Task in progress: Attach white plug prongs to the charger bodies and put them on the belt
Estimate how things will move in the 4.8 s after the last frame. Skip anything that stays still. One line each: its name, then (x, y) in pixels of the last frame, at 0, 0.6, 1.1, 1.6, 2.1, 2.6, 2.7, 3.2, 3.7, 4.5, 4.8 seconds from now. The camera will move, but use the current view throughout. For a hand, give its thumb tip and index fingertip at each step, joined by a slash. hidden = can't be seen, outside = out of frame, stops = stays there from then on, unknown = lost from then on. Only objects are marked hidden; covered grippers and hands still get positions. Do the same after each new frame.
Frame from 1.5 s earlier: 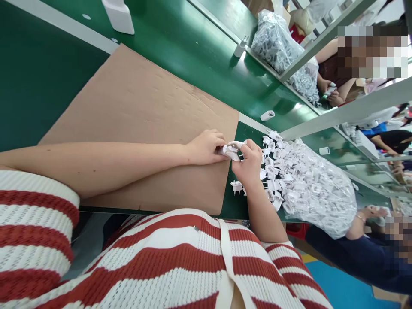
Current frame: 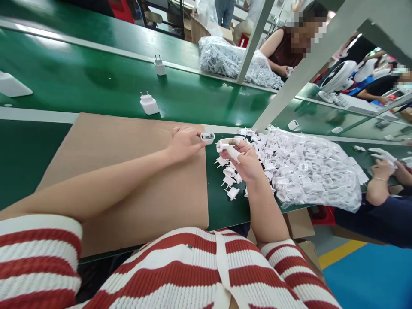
white charger body: (207, 137) (185, 170) (180, 171) (179, 172) (189, 169) (197, 127) (192, 106) (179, 99) (132, 81) (90, 79) (66, 77)
white plug prong cap: (222, 147) (170, 170) (172, 169) (175, 170) (190, 168) (206, 124) (200, 102) (184, 95) hidden hidden (50, 63)
left hand: (208, 141)/(205, 138) (200, 173)/(198, 170) (199, 174)/(197, 173) (200, 174)/(196, 173) (197, 173)/(198, 166) (191, 130)/(184, 125) (188, 109)/(179, 106) (179, 102)/(160, 80) (167, 95)/(149, 77) (159, 95)/(143, 77) (161, 97)/(148, 78)
right hand: (223, 149)/(224, 145) (200, 165)/(193, 157) (198, 167)/(193, 164) (202, 166)/(196, 166) (197, 168)/(190, 160) (193, 162)/(203, 148) (190, 163)/(202, 146) (195, 158)/(205, 142) (233, 181)/(236, 178) (239, 191)/(248, 180) (255, 179)/(261, 171)

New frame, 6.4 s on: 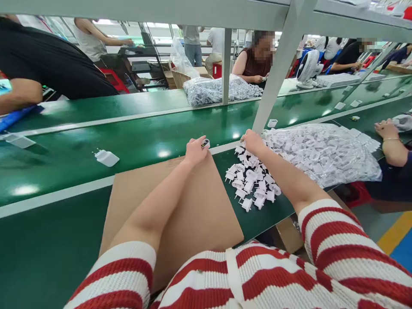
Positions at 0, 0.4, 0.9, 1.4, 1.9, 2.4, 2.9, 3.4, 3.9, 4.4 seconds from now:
white charger body: (205, 143) (198, 190) (189, 194) (194, 191) (203, 195) (206, 191) (175, 144) (155, 145) stops
white charger body: (272, 123) (272, 123) (272, 123) (272, 123) (272, 123) (272, 123) (272, 123) (272, 123) (220, 134) (208, 178)
white plug prong cap: (243, 142) (219, 168) (204, 186) (207, 185) (209, 187) (210, 188) (175, 140) (151, 141) stops
white plug prong cap: hidden hidden hidden hidden hidden hidden (225, 178) (217, 170) (215, 172) (223, 166)
left hand: (207, 147)/(206, 138) (211, 190)/(209, 172) (209, 190)/(209, 188) (209, 191)/(209, 188) (208, 188)/(215, 183) (212, 194)/(214, 184) (181, 146)/(176, 144) (217, 138)/(209, 124) (224, 137)/(220, 132) (213, 179)/(211, 173)
right hand: (244, 144)/(242, 142) (216, 170)/(216, 163) (210, 184)/(205, 182) (214, 181)/(207, 182) (218, 185)/(210, 183) (217, 185)/(208, 176) (234, 178)/(230, 171) (227, 173)/(225, 165) (225, 175)/(220, 168) (221, 173)/(216, 160)

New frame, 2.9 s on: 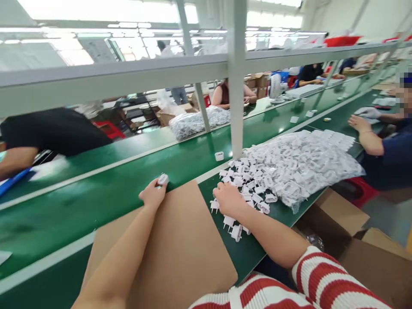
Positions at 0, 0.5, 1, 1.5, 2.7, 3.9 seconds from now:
white charger body: (163, 180) (143, 186) stops
white charger body: (220, 156) (220, 156) (211, 159) (189, 212) (185, 225) (193, 218)
white plug prong cap: (163, 177) (138, 183) stops
white plug prong cap: (215, 205) (214, 196) (212, 201) (194, 201) (152, 239) (185, 220)
left hand: (167, 182)/(163, 181) (203, 166)/(193, 154) (209, 164)/(205, 159) (199, 211)/(199, 204) (200, 221)/(201, 217) (199, 221)/(200, 211)
right hand: (222, 204)/(217, 197) (213, 201)/(209, 193) (211, 203)/(205, 197) (202, 204)/(198, 191) (195, 216)/(193, 211) (205, 210)/(201, 204)

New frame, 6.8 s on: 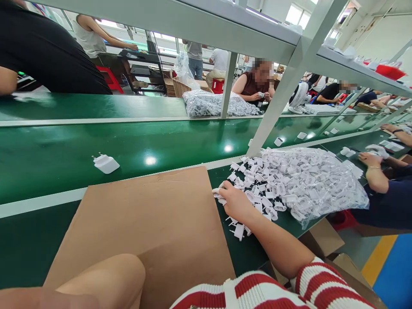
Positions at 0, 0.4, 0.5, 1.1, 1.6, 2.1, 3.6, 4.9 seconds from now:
white charger body: (247, 146) (247, 146) (247, 146) (247, 146) (247, 146) (236, 151) (185, 221) (189, 224)
white plug prong cap: (220, 197) (220, 196) (220, 196) (222, 195) (221, 205) (221, 203) (174, 223) (192, 219)
right hand: (229, 202)/(215, 195) (229, 202)/(216, 196) (229, 202)/(217, 196) (223, 198)/(213, 191) (221, 210)/(212, 204) (222, 207)/(213, 201) (208, 207)/(199, 203) (208, 209)/(197, 201)

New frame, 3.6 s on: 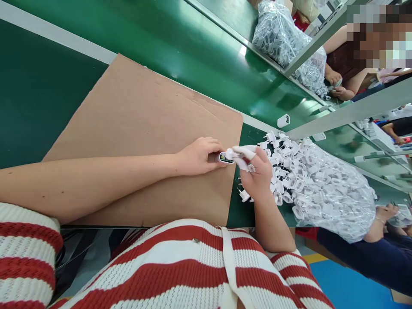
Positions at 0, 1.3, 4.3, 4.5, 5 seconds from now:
white charger body: (225, 158) (235, 165) (185, 13) stops
white charger body: (283, 121) (283, 121) (283, 121) (224, 68) (232, 157)
white plug prong cap: (230, 154) (237, 162) outside stops
white plug prong cap: hidden hidden (250, 158) (258, 153) (255, 154)
left hand: (227, 165)/(226, 158) (229, 167)/(226, 160) (228, 64)/(214, 47) (206, 78)/(198, 70) (236, 169)/(234, 154)
right hand: (239, 159)/(233, 150) (231, 159)/(226, 146) (249, 162)/(243, 151) (255, 155)/(254, 145) (260, 157)/(252, 148)

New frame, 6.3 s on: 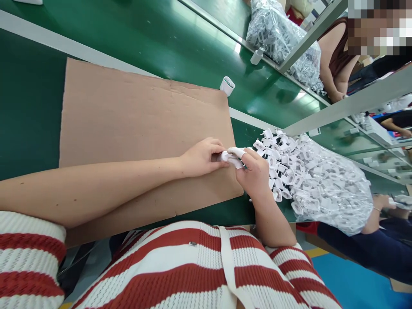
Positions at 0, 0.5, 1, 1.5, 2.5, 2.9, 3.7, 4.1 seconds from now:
white charger body: (224, 157) (224, 158) (223, 162) (224, 162) (170, 78) (125, 7) stops
white charger body: (227, 86) (227, 86) (227, 86) (227, 86) (227, 86) (174, 40) (232, 153) (227, 153)
white plug prong cap: (227, 155) (227, 157) (225, 163) (227, 162) hidden hidden (134, 17) (134, 17)
white plug prong cap: hidden hidden hidden hidden (244, 159) (244, 157) (249, 154) (232, 151)
left hand: (231, 164)/(229, 161) (231, 164)/(226, 163) (229, 170)/(225, 167) (230, 168)/(226, 166) (184, 47)/(152, 11) (190, 54)/(178, 52) (232, 161)/(228, 152) (233, 160)/(230, 153)
right hand: (238, 157)/(228, 152) (240, 159)/(230, 155) (234, 160)/(228, 155) (238, 161)/(229, 156) (249, 165)/(244, 154) (250, 163)/(245, 157) (252, 152)/(251, 147) (242, 153)/(237, 146)

